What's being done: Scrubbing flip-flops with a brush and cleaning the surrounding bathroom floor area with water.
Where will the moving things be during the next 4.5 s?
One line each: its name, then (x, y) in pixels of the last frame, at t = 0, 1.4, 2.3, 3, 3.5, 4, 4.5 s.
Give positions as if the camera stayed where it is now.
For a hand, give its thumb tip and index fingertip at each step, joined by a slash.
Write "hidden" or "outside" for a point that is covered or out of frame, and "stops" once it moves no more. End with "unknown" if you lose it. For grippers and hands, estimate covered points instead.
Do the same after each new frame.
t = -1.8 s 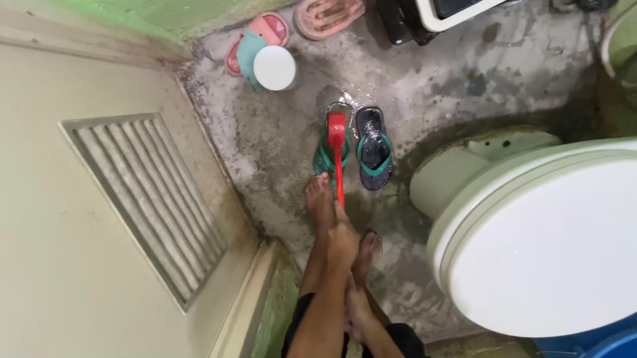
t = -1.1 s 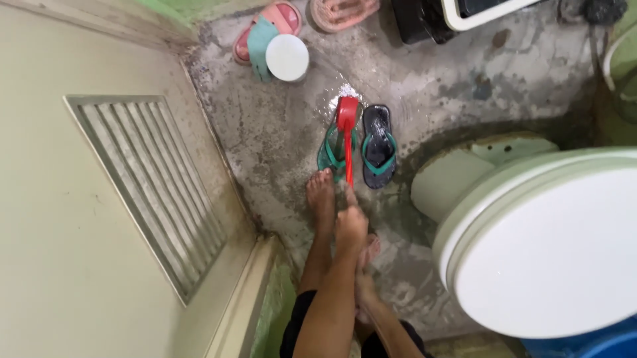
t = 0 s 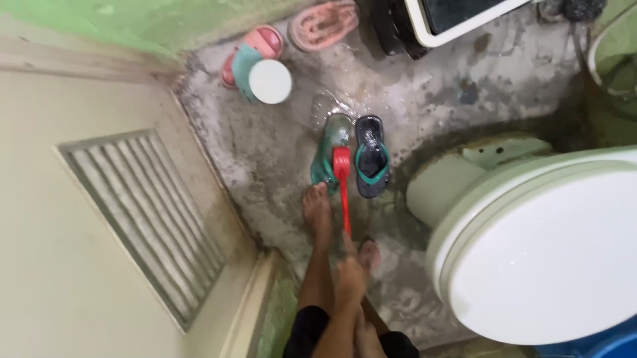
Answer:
red long-handled scrub brush: (346, 224) (346, 225) (327, 206) (333, 227) (342, 191) (339, 231) (338, 211)
left hand: (322, 187)/(319, 187) (354, 215)/(346, 197) (325, 192)/(318, 183) (315, 197)/(311, 197) (349, 244)/(337, 215) (349, 241)/(337, 216) (348, 232)/(336, 209)
right hand: (355, 297)/(349, 302) (365, 260)/(349, 270) (351, 280)/(339, 291) (343, 263)/(336, 276) (348, 281)/(330, 293) (329, 300)/(314, 304) (351, 289)/(344, 295)

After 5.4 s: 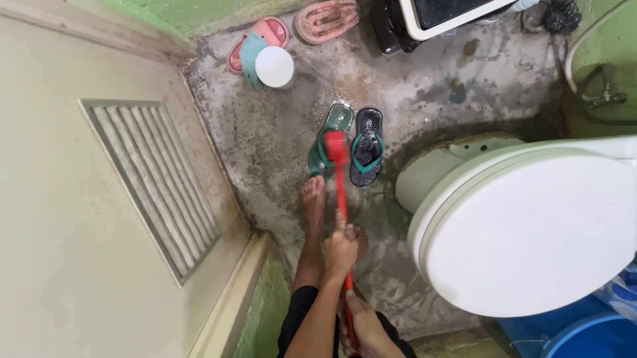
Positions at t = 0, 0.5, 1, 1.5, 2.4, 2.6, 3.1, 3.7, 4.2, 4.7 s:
red long-handled scrub brush: (342, 211) (322, 216) (339, 243) (416, 316) (587, 351) outside outside (542, 345) outside outside
translucent beige water dipper: hidden hidden outside outside outside outside (580, 321) (507, 288) (530, 310) outside
left hand: (348, 226)/(337, 211) (319, 232)/(317, 221) (345, 251)/(337, 233) (422, 313)/(420, 315) (603, 336)/(603, 342) (615, 348)/(615, 356) outside (550, 348)/(539, 330) outside/(557, 351) outside
right hand: (349, 292)/(341, 311) (373, 302)/(365, 310) (457, 346)/(454, 343) outside outside outside outside/(610, 357) (534, 316)/(523, 313) (549, 329)/(549, 332) outside

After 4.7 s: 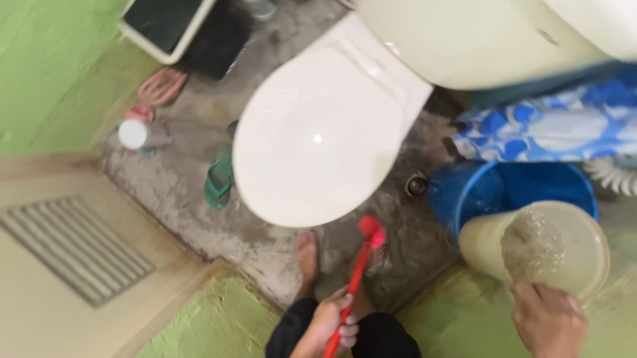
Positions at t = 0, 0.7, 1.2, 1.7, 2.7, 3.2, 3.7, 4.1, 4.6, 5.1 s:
red long-handled scrub brush: (351, 293) (211, 300) (170, 292) (173, 253) (176, 230) (198, 248) (168, 249) (158, 244) (159, 245) (197, 229)
green flip-flop: (220, 179) (220, 179) (203, 184) (200, 183) (213, 176) (212, 180) (209, 172) stops
translucent beige water dipper: (538, 249) (287, 257) (247, 236) (248, 215) (253, 213) (250, 207) (239, 169) (296, 130) (342, 133) (342, 148)
left hand: (349, 294)/(354, 281) (207, 300)/(214, 283) (164, 292)/(171, 280) (174, 248)/(183, 250) (178, 223)/(179, 225) (196, 240)/(204, 246) (165, 240)/(174, 241) (154, 235)/(164, 231) (156, 234)/(166, 233) (193, 223)/(200, 227)
right hand: (520, 290)/(514, 282) (246, 298)/(248, 294) (188, 280)/(191, 274) (186, 253)/(186, 250) (181, 244)/(181, 242) (178, 235)/(177, 236) (135, 202)/(143, 202) (151, 168)/(155, 171) (209, 180)/(201, 177) (190, 236)/(200, 232)

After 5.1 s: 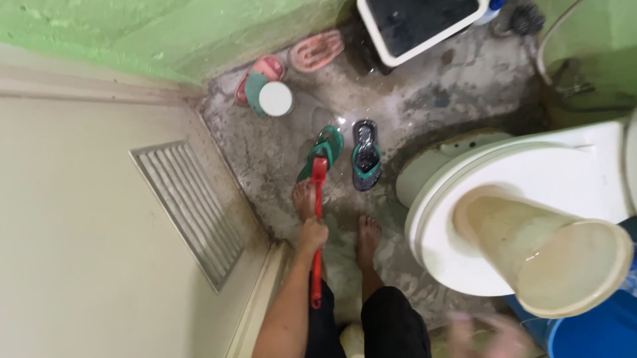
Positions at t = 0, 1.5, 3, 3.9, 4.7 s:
red long-handled scrub brush: (318, 227) (327, 215) (322, 196) (306, 204) (304, 203)
left hand: (320, 220)/(319, 224) (332, 225)/(324, 214) (334, 209)/(328, 203) (307, 215)/(303, 206) (304, 230)/(298, 221)
right hand: (457, 311)/(473, 313) (339, 263)/(333, 275) (333, 243)/(330, 247) (317, 166)/(328, 161) (323, 160)/(330, 142)

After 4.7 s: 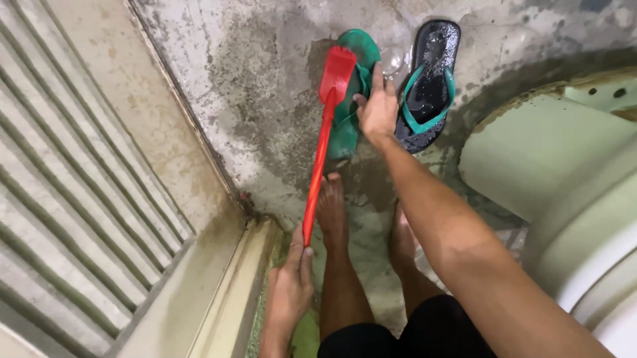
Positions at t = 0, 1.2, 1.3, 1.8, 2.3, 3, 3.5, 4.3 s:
red long-handled scrub brush: (315, 189) (359, 90) (361, 90) (346, 146) (349, 137) (353, 83) (351, 83) (352, 60)
green flip-flop: (350, 96) (350, 79) (349, 79) (356, 99) (354, 93) (367, 69) (355, 83) (368, 55)
left hand: (309, 250)/(298, 225) (355, 113)/(344, 120) (357, 100)/(344, 109) (351, 166)/(335, 139) (355, 175)/(335, 137) (358, 108)/(345, 82) (359, 114)/(345, 87) (364, 107)/(342, 75)
right hand: (360, 97)/(384, 59) (365, 91)/(377, 71) (368, 79)/(375, 77) (367, 100)/(377, 67) (367, 94)/(380, 66) (367, 89)/(379, 68) (367, 85)/(380, 62) (371, 81)/(379, 75)

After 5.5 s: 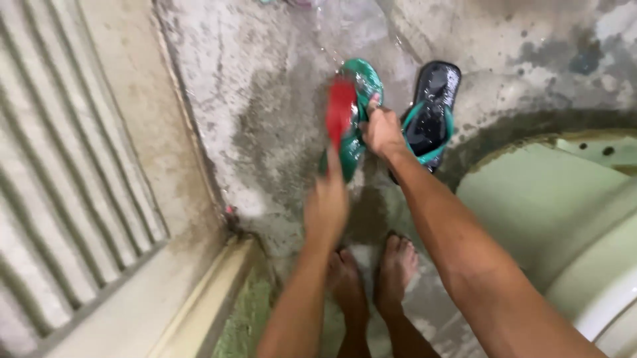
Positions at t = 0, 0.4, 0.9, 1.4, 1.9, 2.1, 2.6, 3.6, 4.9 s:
red long-handled scrub brush: (335, 139) (333, 179) (335, 119) (323, 107) (321, 206) (318, 123) (330, 149) (333, 151) (280, 184)
green flip-flop: (354, 119) (355, 124) (354, 118) (346, 115) (340, 125) (340, 123) (337, 132) (342, 126) (336, 104)
left hand: (334, 177)/(323, 136) (336, 202)/(322, 160) (340, 166)/(320, 125) (333, 153)/(315, 118) (326, 153)/(309, 124) (326, 157)/(309, 123) (338, 177)/(321, 138) (334, 182)/(320, 141) (287, 188)/(269, 159)
right hand: (363, 116)/(367, 103) (371, 100)/(363, 121) (358, 129)/(360, 119) (350, 124)/(360, 111) (359, 107)/(353, 126) (353, 115)/(355, 122) (352, 135)/(361, 106) (354, 132)/(362, 110) (355, 128)/(359, 109)

